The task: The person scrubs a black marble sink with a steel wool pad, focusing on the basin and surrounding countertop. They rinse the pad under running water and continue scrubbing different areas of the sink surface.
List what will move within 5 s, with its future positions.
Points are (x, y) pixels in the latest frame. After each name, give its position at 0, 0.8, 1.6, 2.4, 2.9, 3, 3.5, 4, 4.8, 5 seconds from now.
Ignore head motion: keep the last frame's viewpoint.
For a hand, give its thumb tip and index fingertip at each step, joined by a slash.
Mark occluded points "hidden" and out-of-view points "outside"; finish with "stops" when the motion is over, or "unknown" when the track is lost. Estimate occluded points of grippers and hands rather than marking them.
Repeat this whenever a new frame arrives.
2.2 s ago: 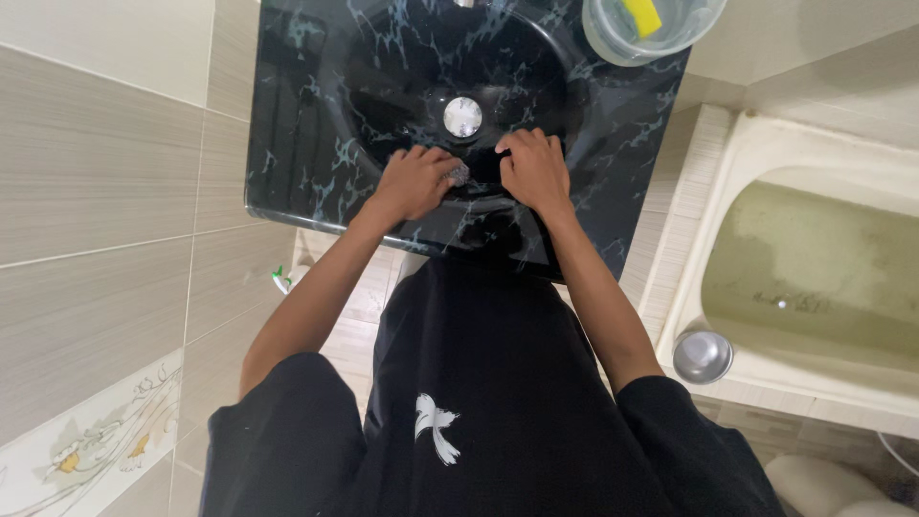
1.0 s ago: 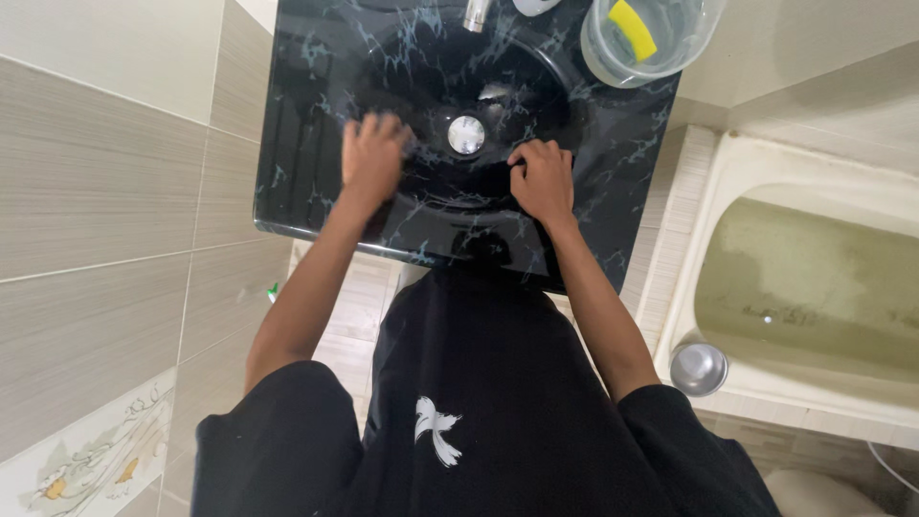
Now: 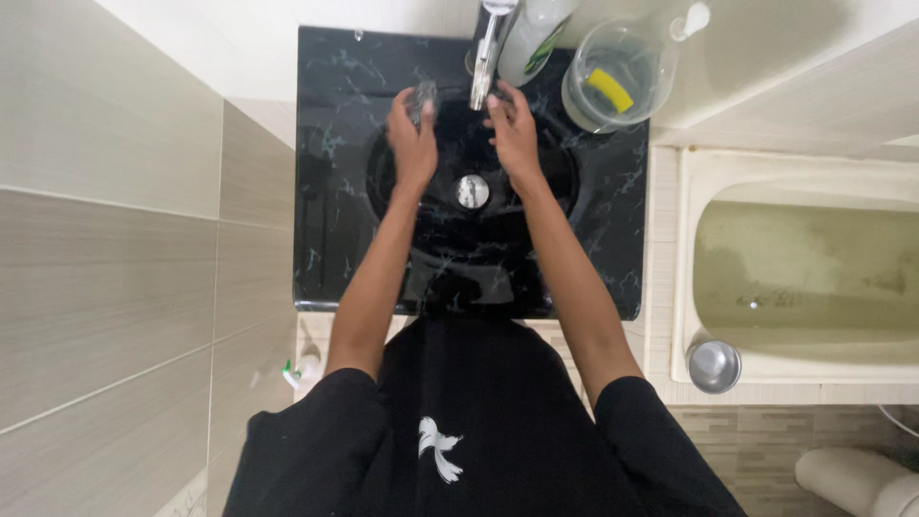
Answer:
steel wool pad: (422, 102) (478, 53) (443, 67) outside (458, 5) outside outside (448, 66) (440, 1) (438, 11)
left hand: (428, 103)/(410, 87) (485, 61)/(475, 31) (431, 63)/(434, 65) outside (466, 16)/outside (462, 3)/outside outside (456, 67)/(445, 52) outside (427, 11)/(436, 1)
right hand: (491, 106)/(496, 92) (499, 92)/(492, 72) (456, 75)/(461, 79) (454, 66)/(469, 52) (464, 54)/(466, 50) (463, 65)/(470, 47) stops

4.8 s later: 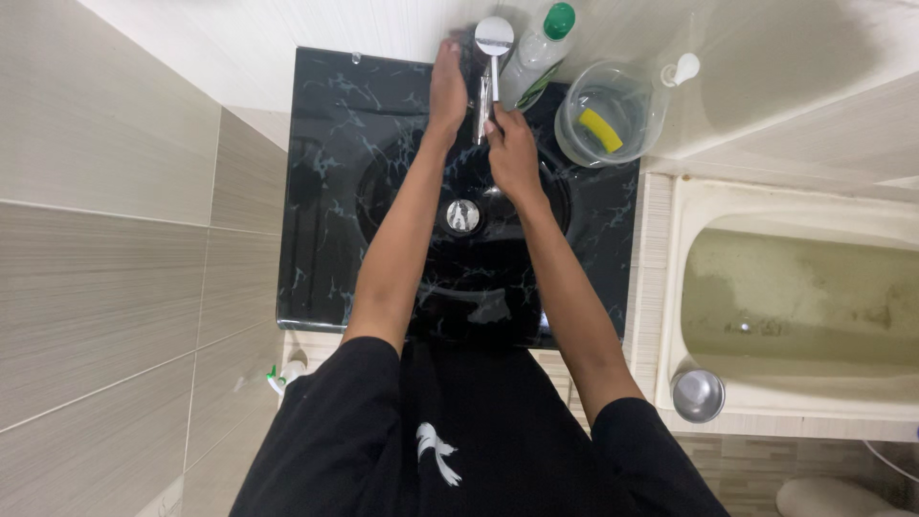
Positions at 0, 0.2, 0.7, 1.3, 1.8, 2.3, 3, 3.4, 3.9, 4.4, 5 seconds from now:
steel wool pad: (464, 55) (461, 62) (461, 59) (477, 95) (466, 76) (394, 120) (305, 174) (326, 181) (302, 177) (299, 169) (272, 173)
left hand: (452, 48)/(463, 40) (451, 63)/(459, 52) (454, 66)/(454, 56) (479, 102)/(477, 77) (466, 83)/(456, 67) (398, 135)/(397, 107) (315, 186)/(294, 159) (353, 199)/(335, 168) (321, 193)/(303, 162) (320, 181)/(301, 149) (297, 180)/(276, 149)
right hand: (487, 125)/(491, 103) (486, 126)/(490, 104) (488, 121)/(492, 101) (490, 123)/(491, 101) (490, 127)/(490, 103) (468, 170)/(498, 137) (366, 259)/(376, 214) (363, 264)/(379, 217) (364, 265)/(383, 218) (362, 266)/(382, 218) (333, 263)/(353, 215)

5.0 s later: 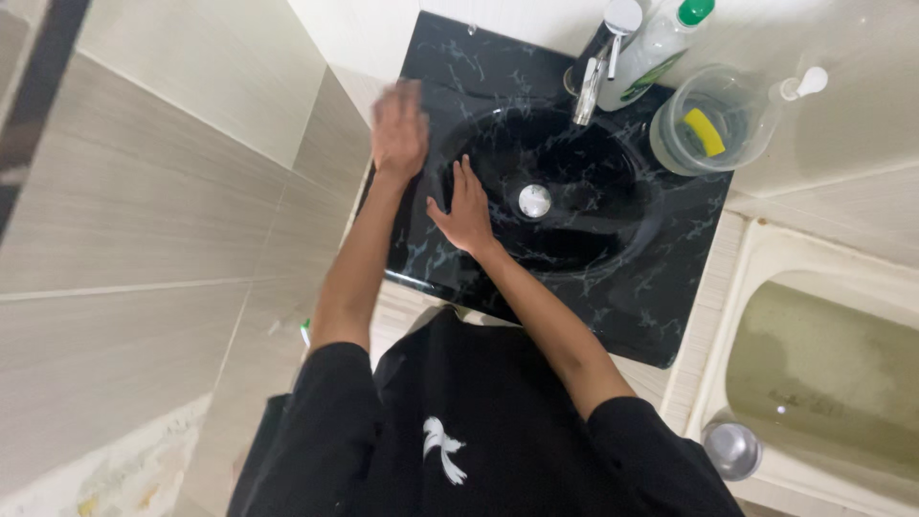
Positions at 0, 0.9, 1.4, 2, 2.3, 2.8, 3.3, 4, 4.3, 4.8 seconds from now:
steel wool pad: (404, 101) (440, 74) (464, 53) outside outside outside (448, 15) (471, 3) (504, 33) (494, 56)
left hand: (423, 113)/(413, 78) (437, 103)/(443, 73) (458, 86)/(472, 47) (464, 26)/outside (452, 4)/outside (444, 19)/outside (455, 30)/(453, 7) (479, 33)/(483, 3) (497, 61)/(503, 32) (484, 82)/(490, 56)
right hand: (432, 201)/(461, 160) (424, 163)/(499, 88) (422, 145)/(511, 87) (420, 147)/(512, 90) (422, 149)/(517, 91) (425, 149)/(517, 92) (430, 147)/(518, 89) (453, 130)/(538, 100) (451, 137)/(541, 103) (452, 137)/(544, 109)

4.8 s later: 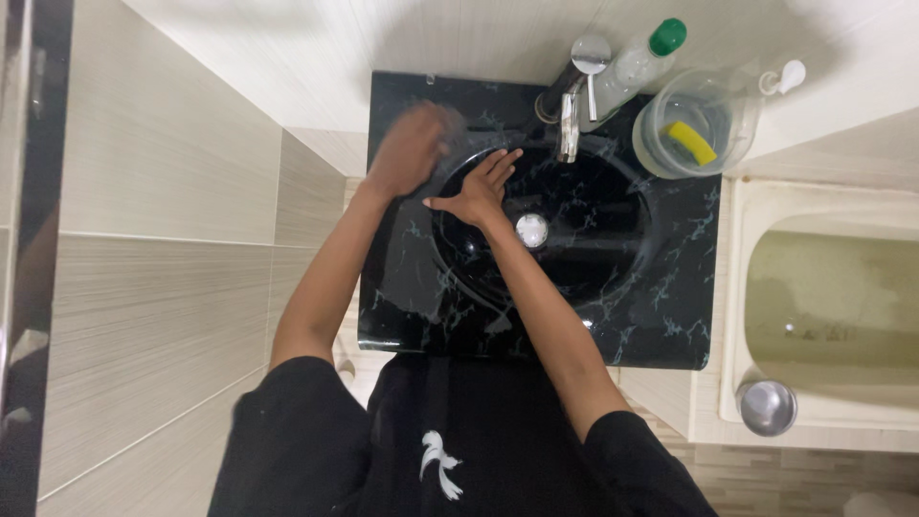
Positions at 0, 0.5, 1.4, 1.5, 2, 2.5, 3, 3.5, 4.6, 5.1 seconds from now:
steel wool pad: (445, 125) (486, 116) (481, 90) (523, 124) (520, 119) (503, 96) (515, 127) (501, 92) (505, 86) (516, 106)
left hand: (442, 151)/(442, 126) (481, 142)/(485, 119) (485, 112)/(489, 86) (512, 150)/(528, 127) (510, 141)/(523, 116) (511, 117)/(517, 89) (510, 149)/(525, 128) (501, 111)/(512, 89) (519, 109)/(529, 81) (511, 128)/(528, 110)
right hand: (425, 204)/(506, 153) (427, 204)/(505, 149) (493, 193)/(542, 141) (495, 196)/(541, 140) (503, 196)/(535, 139) (502, 201)/(532, 141) (510, 203)/(527, 140) (512, 205)/(529, 141) (502, 196)/(536, 137) (506, 195)/(536, 137)

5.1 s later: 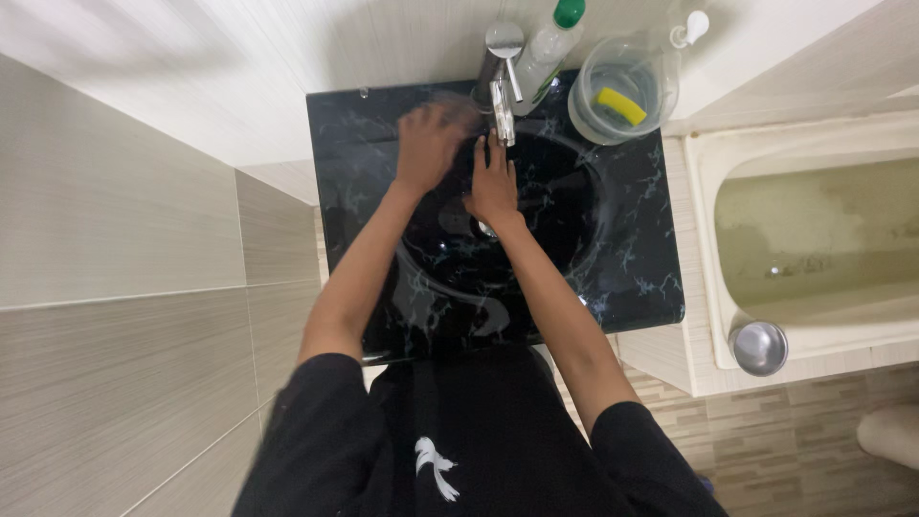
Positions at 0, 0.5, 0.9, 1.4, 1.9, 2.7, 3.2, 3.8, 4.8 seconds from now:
steel wool pad: (457, 115) (426, 103) (451, 134) (449, 126) (442, 117) (367, 102) (417, 136) (355, 103) (407, 154)
left hand: (457, 137)/(469, 117) (435, 127)/(444, 100) (445, 152)/(459, 138) (440, 151)/(458, 135) (440, 139)/(451, 123) (378, 122)/(379, 93) (415, 155)/(428, 140) (365, 122)/(369, 99) (398, 170)/(411, 150)
right hand: (468, 202)/(484, 140) (462, 205)/(482, 141) (459, 207)/(478, 142) (426, 204)/(475, 151) (392, 220)/(456, 156) (390, 228)/(453, 163) stops

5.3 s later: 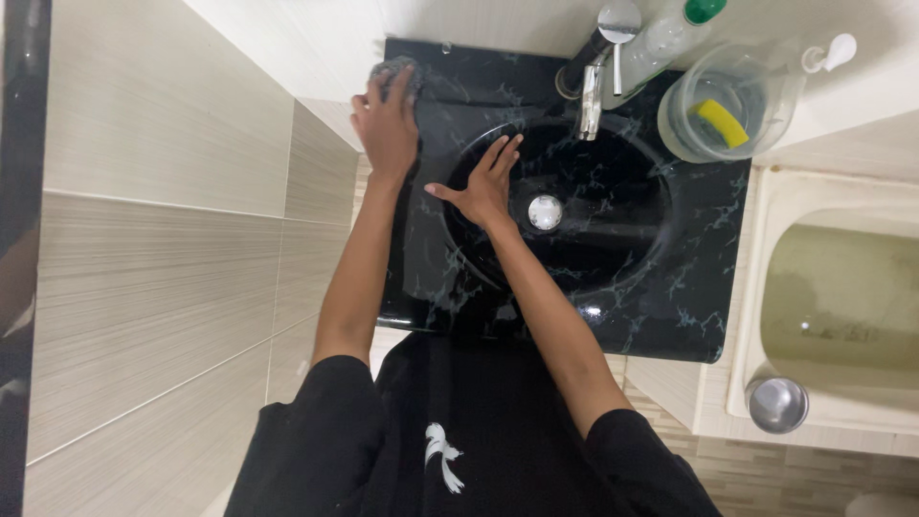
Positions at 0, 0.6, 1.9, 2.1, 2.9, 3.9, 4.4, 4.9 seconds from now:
steel wool pad: (396, 79) (444, 127) (422, 131) (388, 119) (389, 148) (381, 185) (428, 187) (384, 201)
left hand: (419, 101)/(424, 71) (446, 152)/(454, 113) (433, 155)/(423, 116) (427, 135)/(410, 99) (427, 153)/(413, 124) (399, 191)/(386, 168) (434, 199)/(423, 173) (412, 209)/(394, 183)
right hand: (427, 190)/(507, 139) (421, 204)/(481, 150) (415, 232)/(450, 176) (413, 231)/(450, 177) (418, 235)/(461, 176) (427, 208)/(450, 172) stops

